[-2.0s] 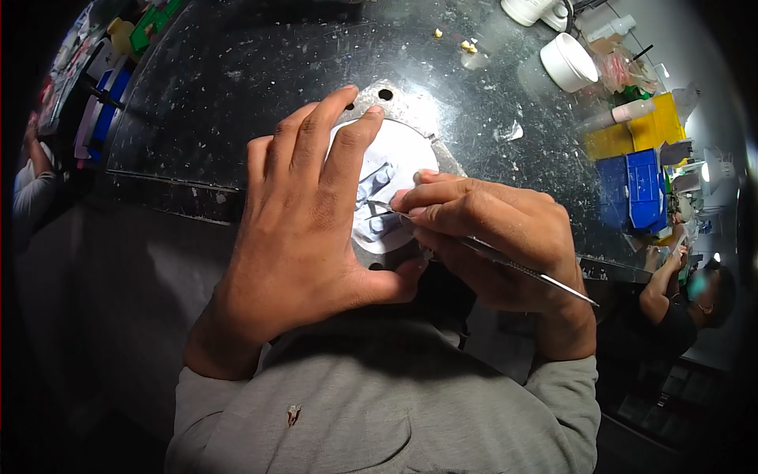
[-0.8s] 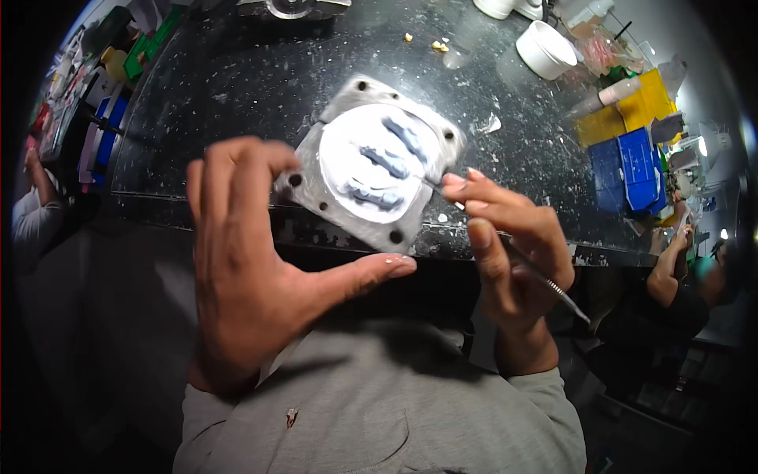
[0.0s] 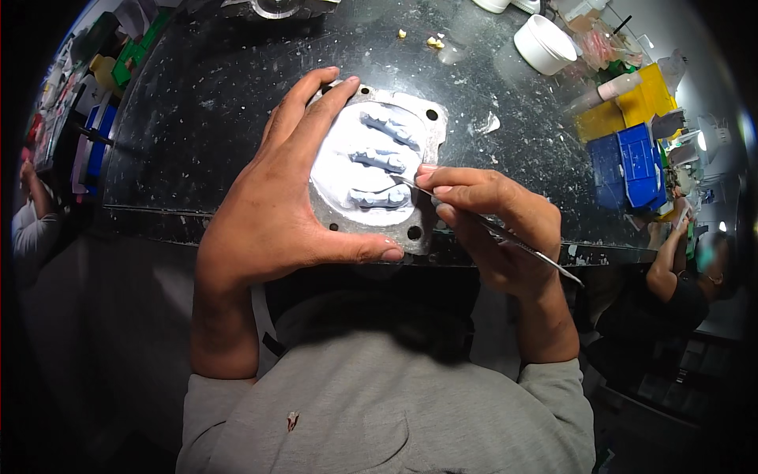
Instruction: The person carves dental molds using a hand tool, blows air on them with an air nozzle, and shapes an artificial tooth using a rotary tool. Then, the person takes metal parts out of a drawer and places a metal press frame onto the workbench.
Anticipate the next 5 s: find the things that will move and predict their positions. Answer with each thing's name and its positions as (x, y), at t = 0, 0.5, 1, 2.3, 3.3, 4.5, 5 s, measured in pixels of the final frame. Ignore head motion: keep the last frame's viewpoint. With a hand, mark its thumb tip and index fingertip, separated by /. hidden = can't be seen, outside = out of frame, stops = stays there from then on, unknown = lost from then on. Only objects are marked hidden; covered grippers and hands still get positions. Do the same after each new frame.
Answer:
slim metal carving tool: (488, 224) (483, 219) (478, 220) (467, 208) (473, 197) (495, 252) (498, 241)
right hand: (438, 208)/(442, 195) (431, 203)/(432, 190) (429, 203)/(431, 190) (412, 194)/(414, 183) (417, 186)/(416, 173) (443, 246)/(446, 229) (453, 237)/(453, 223)

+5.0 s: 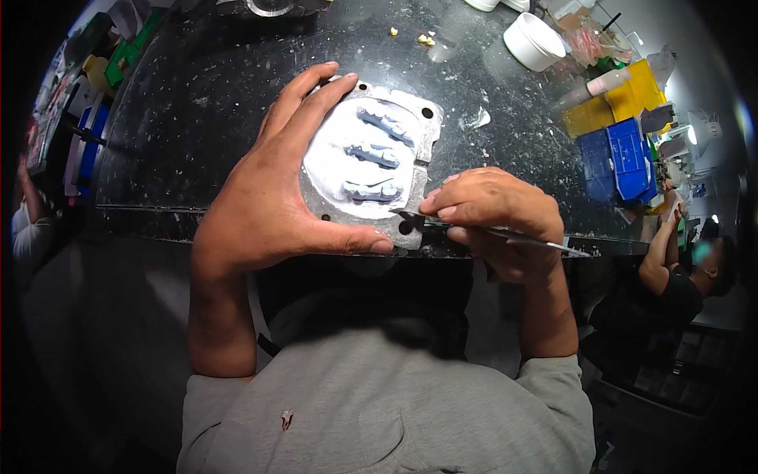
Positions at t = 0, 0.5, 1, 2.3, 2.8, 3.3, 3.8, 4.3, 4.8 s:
metal flask with white dental mold: (361, 160) (361, 159) (362, 160) (361, 164) (360, 163) (360, 162) (359, 168) (336, 186) (337, 185)
slim metal carving tool: (490, 232) (495, 214) (473, 246) (457, 256) (453, 255) (489, 232) (492, 212) (448, 206) (432, 199)
left hand: (373, 246)/(354, 82) (371, 245)/(353, 83) (373, 246)/(354, 82) (372, 241)/(350, 86) (372, 241)/(352, 84) (370, 250)/(353, 82) (382, 246)/(331, 97) (337, 233)/(325, 101) (329, 223)/(326, 105)
right hand: (445, 229)/(446, 215) (451, 223)/(448, 205) (416, 239)/(417, 229) (404, 243)/(411, 231) (400, 241)/(403, 228) (455, 224)/(454, 205) (438, 203)/(438, 187) (379, 207)/(371, 182) (360, 211)/(351, 189)

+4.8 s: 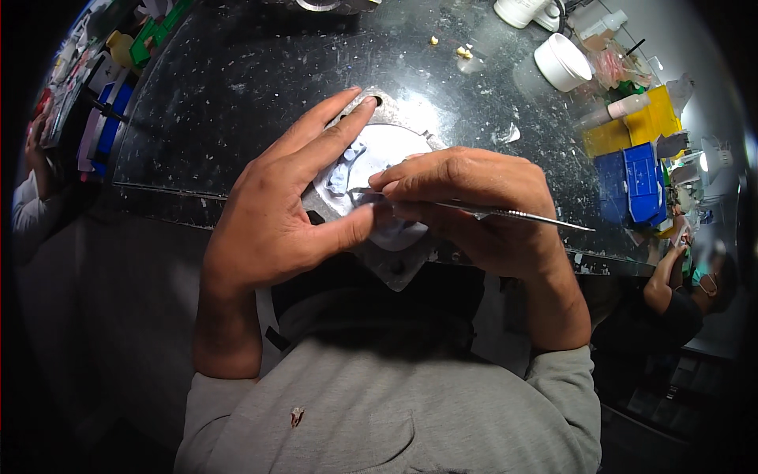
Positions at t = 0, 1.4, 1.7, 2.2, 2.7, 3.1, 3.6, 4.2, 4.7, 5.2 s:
metal flask with white dental mold: (379, 186) (386, 188) (387, 188) (386, 190) (389, 189) (388, 189) (386, 189) (390, 192) stops
slim metal carving tool: (474, 209) (481, 200) (480, 200) (479, 209) (475, 221) (477, 199) (478, 200) (485, 197) (483, 198) (487, 143)
left hand: (367, 222)/(373, 106) (369, 201)/(380, 108) (376, 209)/(381, 106) (364, 202)/(381, 109) (373, 192)/(381, 110) (377, 185)/(382, 111) (379, 183)/(381, 110) (378, 178)/(382, 111) (373, 171)/(383, 107) (387, 204)/(388, 112)
right hand: (403, 213)/(399, 191) (412, 200)/(410, 185) (408, 206)/(410, 189) (406, 208)/(403, 189) (402, 190)/(403, 181) (413, 192)/(410, 171) (411, 192)/(407, 172) (416, 192)/(415, 174) (418, 182)/(419, 171) (448, 155)/(435, 148)

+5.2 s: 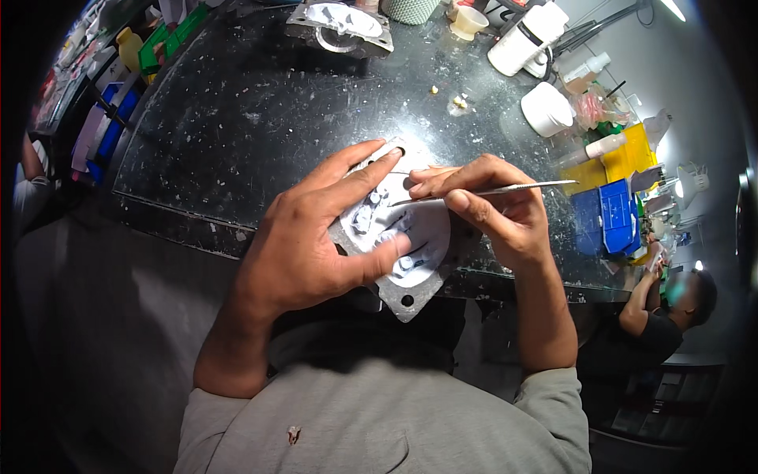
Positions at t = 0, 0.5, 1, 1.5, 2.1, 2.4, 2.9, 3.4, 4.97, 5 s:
metal flask with white dental mold: (400, 229) (403, 229) (402, 232) (402, 231) (405, 229) (391, 223) (371, 263) (269, 332) (301, 324) (301, 324)
slim metal carving tool: (483, 192) (483, 220) (484, 214) (486, 206) (570, 211) (539, 232) (518, 214) stops
metal air nozzle gun with hose: hidden hidden hidden hidden hidden hidden (487, 294) (451, 362) (363, 397) (363, 398)
left hand: (393, 242)/(397, 159) (403, 269)/(401, 158) (400, 266)/(403, 161) (402, 269)/(403, 160) (419, 253)/(389, 165) (388, 135)/(368, 152) (325, 195)/(321, 191) (216, 317)/(226, 317) (266, 309)/(264, 298) (266, 310)/(264, 298)
right hand: (448, 201)/(437, 194) (428, 224)/(428, 212) (426, 222)/(425, 209) (429, 215)/(428, 202) (558, 194)/(544, 179) (521, 223)/(534, 199) (473, 304)/(503, 303) (435, 361)/(446, 337) (351, 403)/(357, 387) (350, 404)/(356, 388)

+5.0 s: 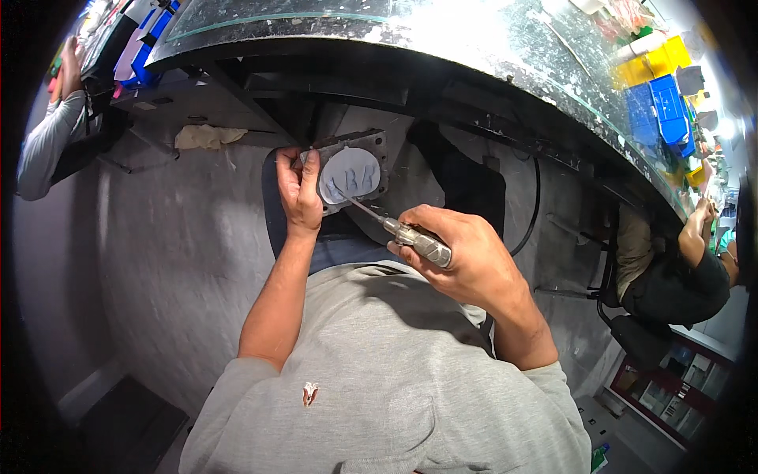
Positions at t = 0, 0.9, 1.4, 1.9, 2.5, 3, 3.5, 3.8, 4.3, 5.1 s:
metal flask with white dental mold: (349, 173) (348, 177) (346, 174) (348, 171) (353, 177) (361, 177) outside outside outside outside
metal air nozzle gun with hose: (417, 241) (461, 252) (440, 243) (421, 244) (448, 214) (479, 225) (576, 178) (553, 165) (561, 162) (561, 162)
left hand: (312, 153)/(311, 146) (309, 150)/(307, 150) (303, 147)/(307, 154) (301, 146)/(306, 153) (311, 147)/(312, 152) (322, 149)/(320, 147) outside outside outside outside
right hand: (399, 250)/(409, 231) (448, 261)/(454, 242) (426, 250)/(435, 232) (408, 255)/(418, 235) (429, 216)/(442, 200) (443, 223)/(451, 205) (559, 163)/(565, 155) (532, 154)/(559, 152) (389, 252)/(382, 239) (386, 235)/(385, 230)

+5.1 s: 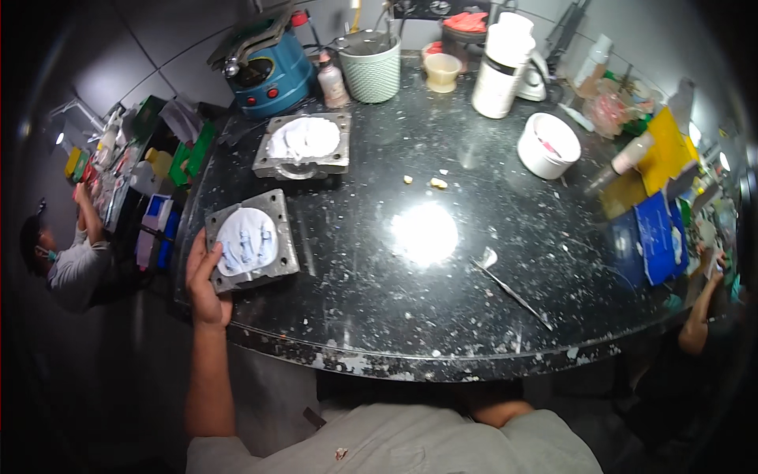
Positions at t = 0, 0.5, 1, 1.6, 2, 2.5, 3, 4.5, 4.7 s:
metal flask with white dental mold: (249, 241) (240, 205) (260, 210) (256, 209) (272, 217) (262, 230) stops
metal air nozzle gun with hose: (514, 365) (514, 365) (513, 390) (589, 388) (601, 351) hidden hidden hidden hidden
gray rotary handpiece: hidden hidden hidden hidden hidden hidden hidden (701, 201) (627, 319)
left hand: (212, 243)/(215, 218) (205, 199)/(210, 183) (226, 196)/(223, 174) (240, 198)/(228, 171) (264, 207)/(239, 172) unknown
right hand: (395, 386)/(395, 380) (427, 364)/(434, 357) (509, 372)/(523, 366) (603, 371)/(597, 370) (602, 330)/(609, 319) (602, 364)/(625, 362) (605, 151)/(596, 141) (684, 155)/(672, 168) (600, 301)/(598, 308)

